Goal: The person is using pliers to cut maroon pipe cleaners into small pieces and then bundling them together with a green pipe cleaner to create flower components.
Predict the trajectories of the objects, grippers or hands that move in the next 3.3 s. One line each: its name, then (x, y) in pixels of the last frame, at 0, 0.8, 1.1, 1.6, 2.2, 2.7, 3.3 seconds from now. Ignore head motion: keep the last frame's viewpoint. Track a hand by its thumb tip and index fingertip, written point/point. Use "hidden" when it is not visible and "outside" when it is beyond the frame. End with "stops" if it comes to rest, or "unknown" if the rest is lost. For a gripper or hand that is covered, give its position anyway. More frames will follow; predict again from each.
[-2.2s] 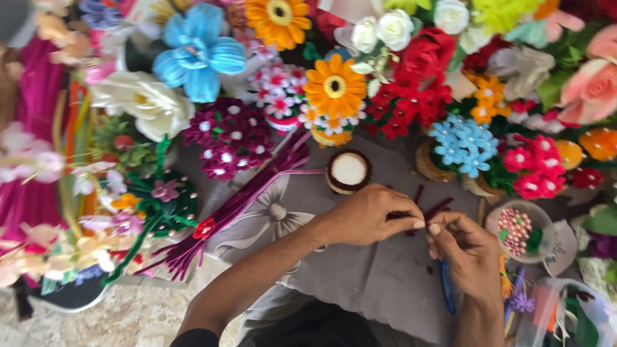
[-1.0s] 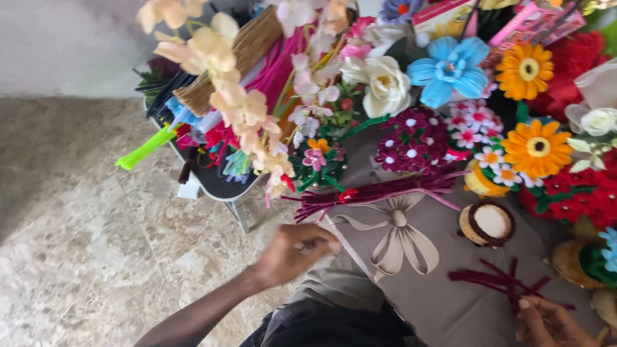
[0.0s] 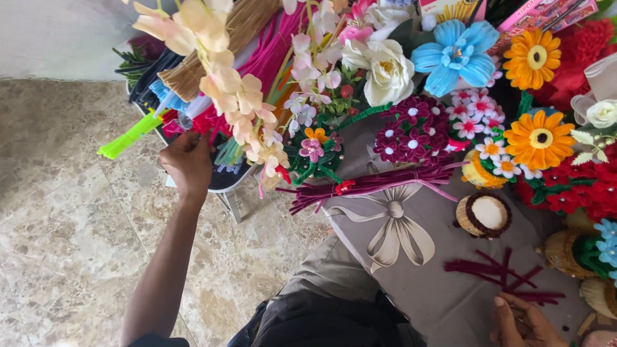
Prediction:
left hand: (207, 131)/(210, 140) (207, 131)/(213, 141) (207, 135)/(205, 157) (201, 137)/(204, 151) (206, 136)/(208, 147) (212, 133)/(210, 136) (195, 139)/(198, 149)
right hand: (495, 294)/(503, 287) (497, 303)/(494, 300) (496, 307)/(490, 304) (492, 308)/(486, 304) stops

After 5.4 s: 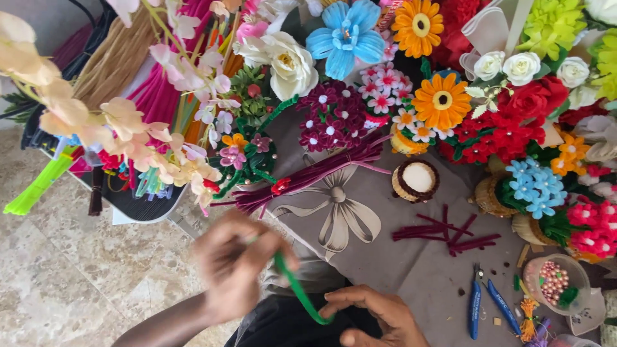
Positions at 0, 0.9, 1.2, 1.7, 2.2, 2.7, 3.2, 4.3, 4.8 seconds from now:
green pipe cleaner: (298, 292) (397, 239) (437, 251) (472, 278) (466, 241) (458, 239) (483, 241) (465, 214) (465, 215)
left hand: (269, 237)/(263, 250) (412, 195)/(421, 199) (398, 199)/(401, 204) (428, 247)/(436, 228) (465, 239)/(456, 257) (484, 238)/(483, 246) (502, 239)/(497, 240) (506, 224)/(503, 233) (503, 227)/(499, 234)
right hand: (344, 327)/(330, 295) (421, 300)/(404, 296) (485, 302)/(477, 306) (502, 278)/(502, 285) (520, 270)/(511, 270) (522, 264)/(524, 258) (497, 255)/(499, 252) (485, 263)/(474, 257) (473, 258)/(466, 256)

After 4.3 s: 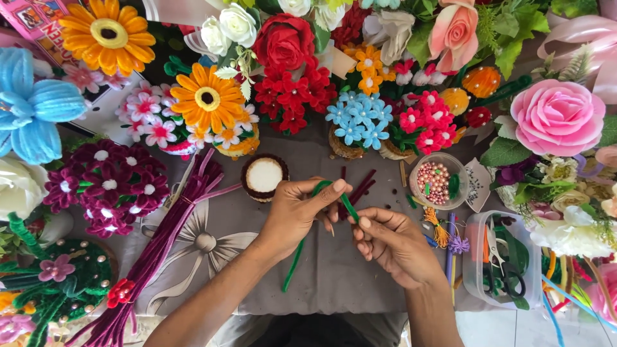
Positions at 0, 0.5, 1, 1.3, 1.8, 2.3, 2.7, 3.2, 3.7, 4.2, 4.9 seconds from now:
green pipe cleaner: (314, 193) (315, 193) (348, 180) (349, 200) (352, 210) (352, 217) (343, 227) (331, 234) (327, 241) (316, 192) (337, 172)
left hand: (342, 187)/(352, 191) (344, 189)/(352, 192) (339, 192)/(350, 186) (348, 200)/(355, 198) (354, 203)/(355, 196) (356, 210)/(359, 202) (356, 215)/(361, 208) (356, 222)/(362, 217) (354, 225)/(363, 216) (343, 212)/(359, 197) (343, 201)/(349, 196)
right hand: (362, 222)/(352, 221) (348, 227)/(343, 228) (381, 208)/(378, 206) (368, 211)/(367, 207) (359, 210)/(362, 209) (356, 217)/(360, 218) (355, 222)/(362, 213) (377, 207)/(370, 196) (374, 210)/(368, 206) (380, 211)/(379, 214) (348, 226)/(346, 227)

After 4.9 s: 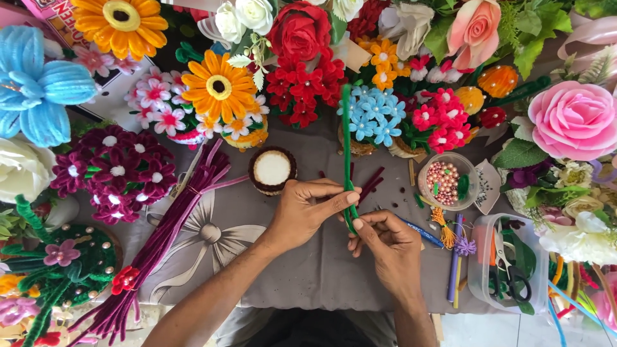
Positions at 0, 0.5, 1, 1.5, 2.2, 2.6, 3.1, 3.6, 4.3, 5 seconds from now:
green pipe cleaner: (347, 169) (344, 164) (325, 162) (322, 161) (328, 166) (327, 168) (334, 168) (370, 191) (376, 202) (380, 210)
left hand: (353, 198)/(359, 193) (350, 195)/(355, 188) (340, 190)/(346, 186) (339, 186)/(348, 184) (343, 191)/(353, 186) (343, 190)/(353, 187) (349, 194)/(358, 186) (365, 219)/(371, 230) (369, 223)/(367, 240) (364, 228)/(365, 244)
right hand: (356, 224)/(354, 224) (353, 215)/(352, 217) (347, 216)/(358, 210) (347, 221)/(352, 216) (351, 224)/(367, 207) (353, 224)/(363, 211) (346, 234)/(356, 219) (374, 216)/(368, 206) (374, 219)/(371, 216) (389, 211)/(387, 190)

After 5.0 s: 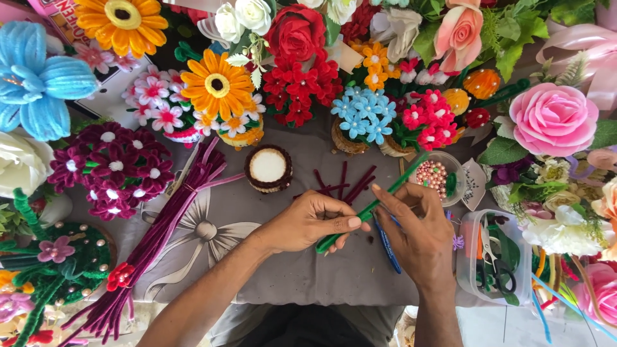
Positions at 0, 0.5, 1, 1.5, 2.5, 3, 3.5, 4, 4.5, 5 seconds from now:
green pipe cleaner: (373, 204) (358, 199) (354, 199) (355, 201) (373, 202) (368, 202) (372, 204) (370, 199) (382, 200) (381, 201)
left hand: (358, 222)/(359, 238) (354, 209)/(362, 206) (353, 202)/(353, 197) (351, 206)/(352, 200) (360, 222)/(365, 224) (359, 221)/(364, 220) (360, 224)/(364, 224) (358, 220)/(363, 219) (360, 215)/(366, 218) (360, 213)/(365, 215)
right hand: (382, 206)/(379, 185) (366, 204)/(368, 194) (361, 198)/(364, 191) (367, 207)/(364, 211) (363, 206)/(366, 206) (365, 204)/(367, 196) (371, 203)/(368, 200) (367, 218)/(364, 211) (372, 218)/(369, 213) (373, 214)/(370, 212)

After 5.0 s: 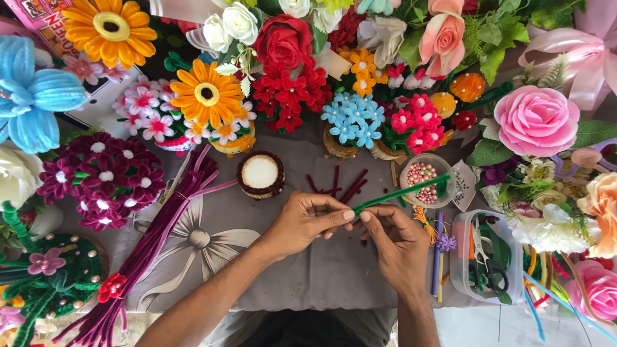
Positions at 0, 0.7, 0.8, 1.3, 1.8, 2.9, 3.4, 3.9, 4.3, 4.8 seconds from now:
green pipe cleaner: (372, 202) (374, 203) (374, 204) (373, 205) (374, 206) (374, 203) (374, 206) (373, 210) (396, 206) (405, 204)
right hand: (364, 216)/(362, 214) (367, 215)/(363, 215) (367, 214)/(363, 214) (368, 215)/(366, 215) (369, 215)/(366, 216) (359, 221)/(355, 213) (359, 220)/(353, 212) (360, 219)/(355, 213) (382, 210)/(379, 202) (394, 206)/(391, 199)

